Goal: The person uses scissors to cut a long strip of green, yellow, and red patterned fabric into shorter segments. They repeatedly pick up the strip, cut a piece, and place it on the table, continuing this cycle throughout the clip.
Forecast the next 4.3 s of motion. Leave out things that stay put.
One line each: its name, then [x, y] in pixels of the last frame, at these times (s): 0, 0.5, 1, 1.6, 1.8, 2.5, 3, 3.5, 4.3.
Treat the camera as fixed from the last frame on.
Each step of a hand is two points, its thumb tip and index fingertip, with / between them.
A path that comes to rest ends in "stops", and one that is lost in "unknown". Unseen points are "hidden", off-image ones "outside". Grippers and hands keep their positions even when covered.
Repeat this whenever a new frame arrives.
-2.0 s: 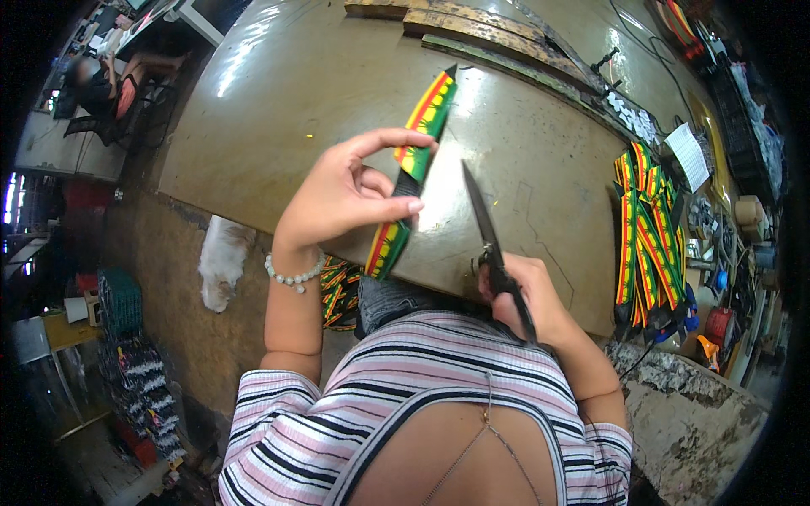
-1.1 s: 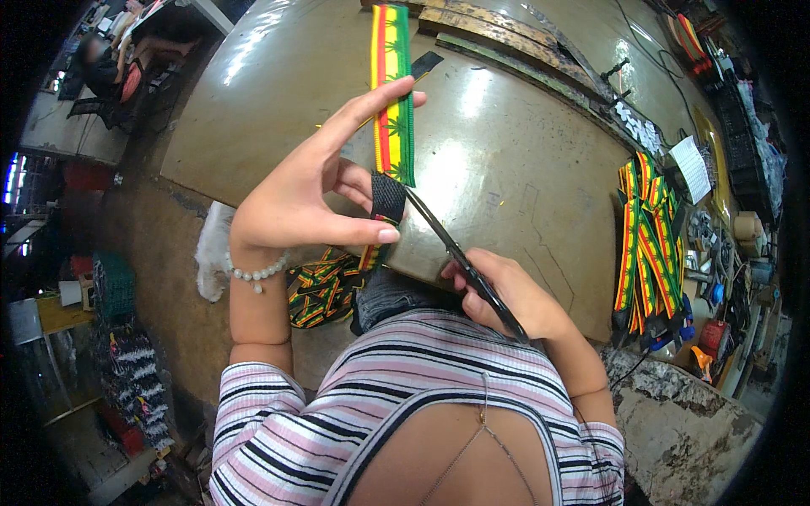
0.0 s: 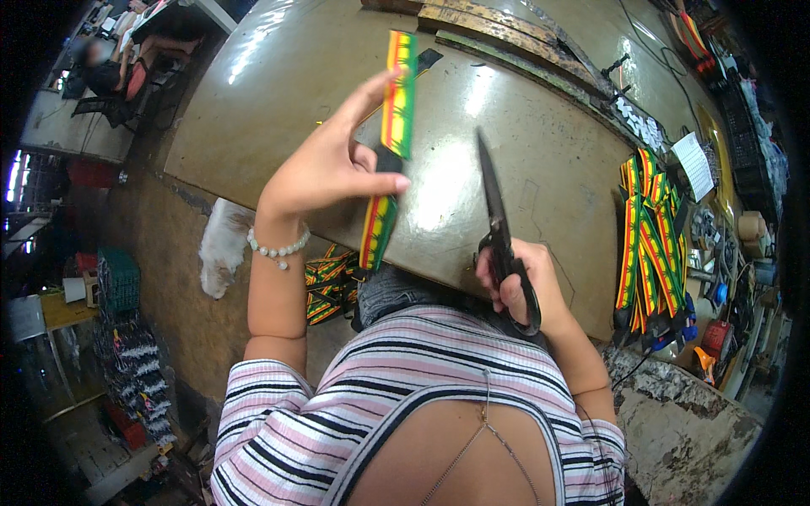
black scissors: [500, 235] [610, 173] [478, 233] [486, 244] [492, 255] [494, 260] [497, 239] [603, 157] [470, 233]
long green, yellow and red fabric strip: [378, 218] [475, 207] [428, 184] [429, 192] [435, 198] [431, 219] [374, 217] [464, 206] [412, 193]
short black-backed patterned fabric piece: [399, 95] [366, 81] stops
short black-backed patterned fabric piece: hidden hidden hidden hidden hidden [484, 127] [404, 41] [334, 21] [334, 21]
left hand: [405, 185]/[395, 73] [436, 237]/[445, 224] [437, 197]/[446, 122] [433, 209]/[442, 131] [439, 212]/[451, 133] [439, 235]/[457, 146] [387, 178]/[381, 95] [439, 232]/[440, 223] [417, 214]/[429, 135]
right hand: [473, 278]/[483, 274] [569, 177]/[552, 162] [466, 291]/[468, 255] [558, 278]/[480, 302] [501, 284]/[488, 305] [484, 285]/[495, 304] [478, 277]/[489, 279] [523, 163]/[536, 157] [466, 294]/[468, 259]

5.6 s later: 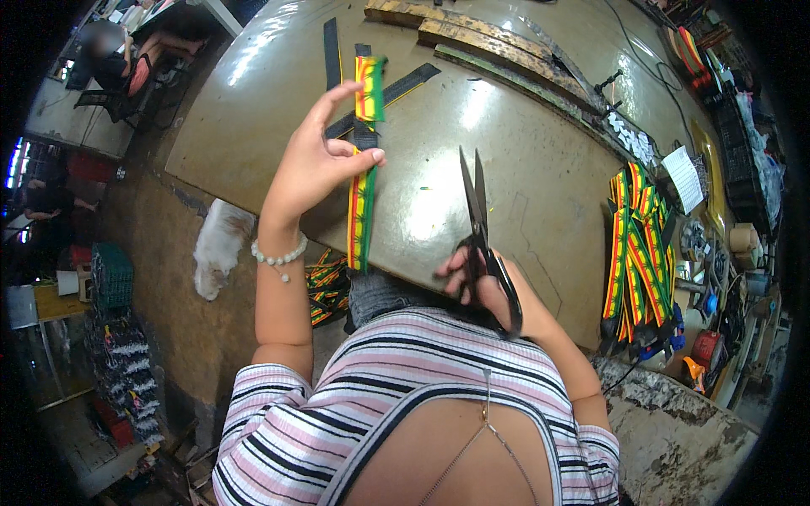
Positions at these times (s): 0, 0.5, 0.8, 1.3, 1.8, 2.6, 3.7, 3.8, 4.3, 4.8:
black scissors: [481, 243] [497, 205] [487, 210] [544, 186] [466, 259] [471, 257] [555, 191] [596, 198] [594, 225] [601, 222]
long green, yellow and red fabric strip: [361, 209] [430, 230] [426, 230] [443, 223] [397, 176] [398, 240] [436, 250] [448, 257] [466, 244] [491, 212]
short black-backed patterned fabric piece: [370, 89] [311, 84] stops
short black-backed patterned fabric piece: hidden hidden hidden hidden hidden [451, 131] [505, 157] [537, 188] [557, 203] [567, 163]
left hand: [390, 160]/[374, 89] [459, 182]/[461, 119] [432, 161]/[437, 127] [413, 255]/[408, 241] [403, 194]/[416, 135] [425, 222]/[443, 150] [437, 251]/[455, 223] [453, 261]/[468, 242] [568, 178]/[566, 155] [581, 145]/[571, 142]
right hand: [448, 287]/[457, 268] [426, 253]/[449, 225] [425, 262]/[444, 235] [463, 210]/[483, 192] [457, 299]/[450, 271] [458, 296]/[476, 294] [499, 203]/[512, 207] [527, 197]/[546, 202] [523, 221]/[547, 230] [547, 216]/[559, 216]

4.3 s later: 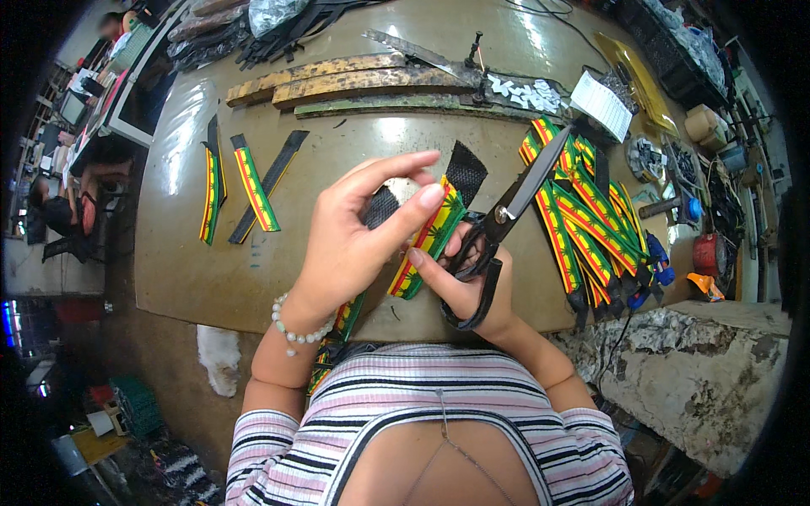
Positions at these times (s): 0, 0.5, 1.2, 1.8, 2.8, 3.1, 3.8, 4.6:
black scissors: [496, 223] [505, 213] [511, 206] [504, 207] [491, 209] [490, 208] [485, 207] [478, 209]
long green, yellow and red fabric strip: [347, 316] [362, 274] [355, 194] [356, 196] [360, 199] [361, 201] [363, 203] [252, 256]
short black-backed patterned fabric piece: [437, 225] [431, 179] [451, 64] [457, 68] [459, 68] [460, 69] [461, 69] [259, 182]
left hand: [426, 203]/[423, 174] [435, 154]/[432, 151] [451, 58]/[444, 62] [458, 62]/[448, 66] [458, 64]/[447, 66] [458, 64]/[449, 68] [456, 64]/[448, 68] [252, 143]/[239, 155]
right hand: [414, 257]/[445, 252] [436, 241]/[455, 230] [460, 232]/[464, 229] [453, 240]/[458, 235] [443, 244]/[448, 245] [444, 245]/[448, 243] [436, 250]/[443, 248] [435, 256]/[439, 257]

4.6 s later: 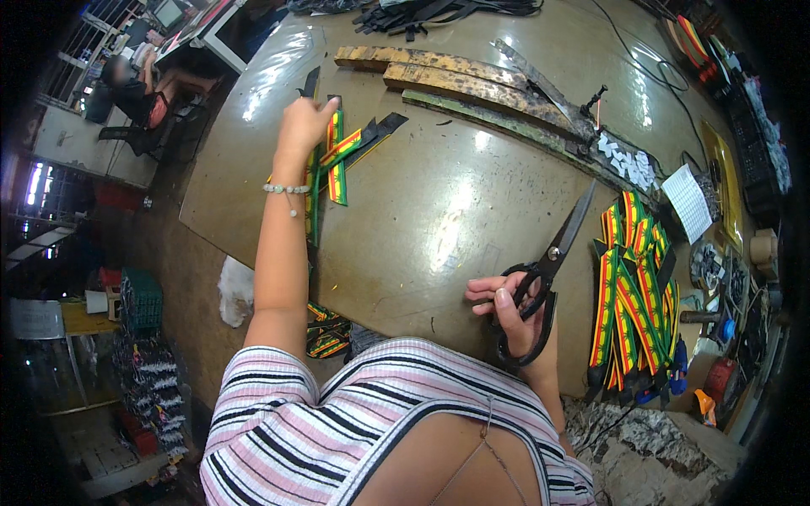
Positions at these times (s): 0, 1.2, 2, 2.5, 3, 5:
black scissors: [549, 262] [569, 262] [614, 232] [627, 209] [451, 281] [446, 276]
long green, yellow and red fabric strip: [313, 215] [320, 239] [416, 265] [341, 237] [371, 246] [402, 297]
short black-backed patterned fabric piece: [344, 147] [368, 145] [337, 166] stops
short black-backed patterned fabric piece: hidden hidden hidden hidden [394, 162] [302, 144]
left hand: [350, 108]/[332, 114] [374, 83]/[360, 57] [454, 319]/[358, 150] [348, 264]/[378, 177] [381, 272]/[406, 170] [405, 247]/[379, 145]
right hand: [494, 290]/[496, 291] [503, 274]/[513, 271] [478, 238]/[527, 220] [576, 232]/[544, 178] [421, 342]/[464, 285] [397, 311]/[414, 271]

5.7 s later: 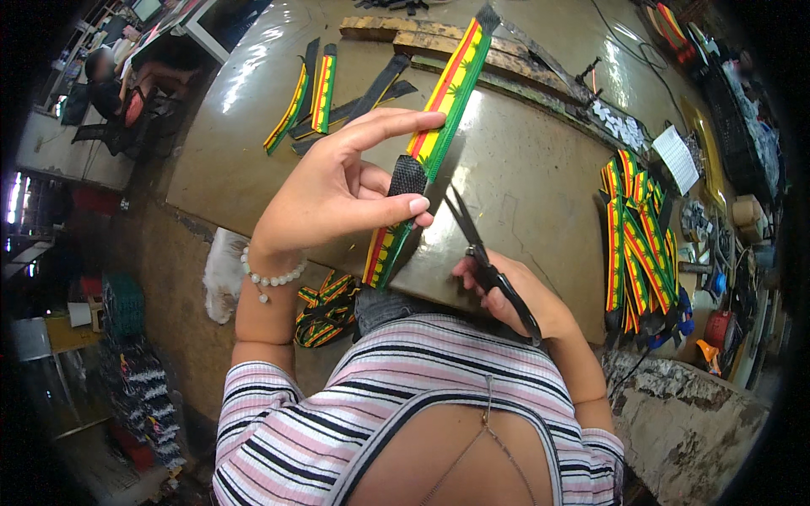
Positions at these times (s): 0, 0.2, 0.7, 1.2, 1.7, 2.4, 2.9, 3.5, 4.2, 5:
black scissors: [478, 254] [471, 257] [479, 269] [480, 271] [489, 280] [509, 275] [583, 168] [472, 258] [478, 256] [516, 168]
long green, yellow and red fabric strip: [406, 181] [425, 196] [430, 212] [431, 216] [408, 259] [380, 247] [483, 195] [412, 200] [389, 254] [440, 203]
short black-backed patterned fabric piece: hidden hidden hidden hidden [469, 143] [419, 112] [336, 99] stops
short black-backed patterned fabric piece: hidden hidden hidden hidden hidden hidden hidden hidden [437, 135] [306, 87]
left hand: [413, 202]/[432, 126] [430, 214]/[447, 137] [431, 234]/[446, 150] [434, 241]/[450, 153] [433, 242]/[445, 150] [403, 204]/[400, 124] [497, 220]/[498, 182] [425, 214]/[439, 146] [424, 231]/[445, 168] [444, 212]/[431, 156]
right hand: [472, 295]/[464, 273] [465, 297]/[458, 279] [522, 302]/[478, 322] [506, 300]/[483, 330] [483, 331]/[483, 313] [495, 313]/[499, 318] [503, 194]/[516, 184] [463, 314]/[465, 274] [466, 293]/[496, 301] [447, 214]/[470, 205]

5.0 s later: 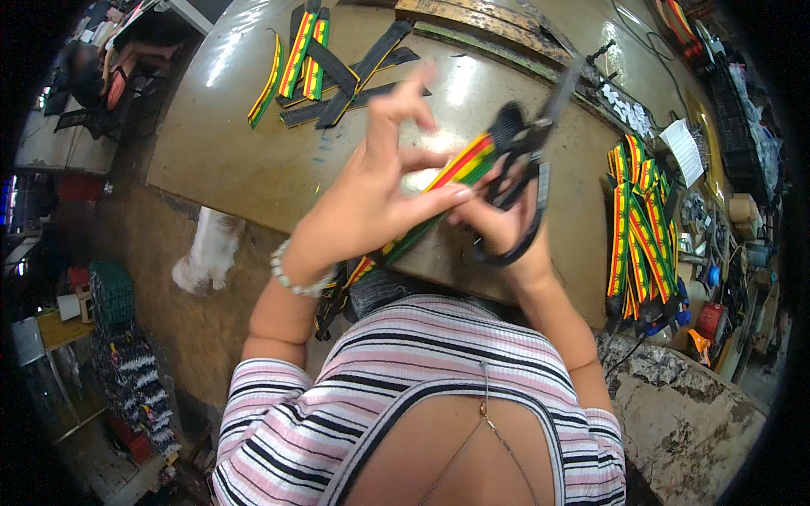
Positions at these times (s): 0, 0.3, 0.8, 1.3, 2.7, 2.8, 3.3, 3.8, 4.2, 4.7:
black scissors: [532, 145] [559, 149] [480, 248] [490, 242] [501, 254] [502, 248] [506, 172] [482, 224] [491, 221] [504, 225]
long green, yellow and red fabric strip: [449, 180] [412, 167] [424, 190] [433, 186] [418, 237] [414, 238] [461, 162] [399, 181] [431, 189] [434, 195]
short black-backed patterned fabric piece: hidden hidden hidden hidden [478, 131] [473, 123] [353, 48] stops
left hand: [455, 189]/[443, 128] [419, 179]/[437, 147] [436, 221]/[451, 139] [452, 209]/[460, 132] [464, 224]/[478, 142] [457, 220]/[469, 138] [484, 173]/[464, 96] [434, 160]/[450, 90] [451, 184]/[456, 104] [451, 198]/[456, 119]
right hand: [455, 191]/[479, 182] [544, 191]/[502, 166] [460, 319]/[480, 259] [486, 311]/[494, 283] [483, 286]/[510, 282] [483, 286]/[508, 278] [444, 224]/[463, 201] [487, 264]/[466, 241] [465, 284]/[495, 222] [478, 292]/[515, 258]

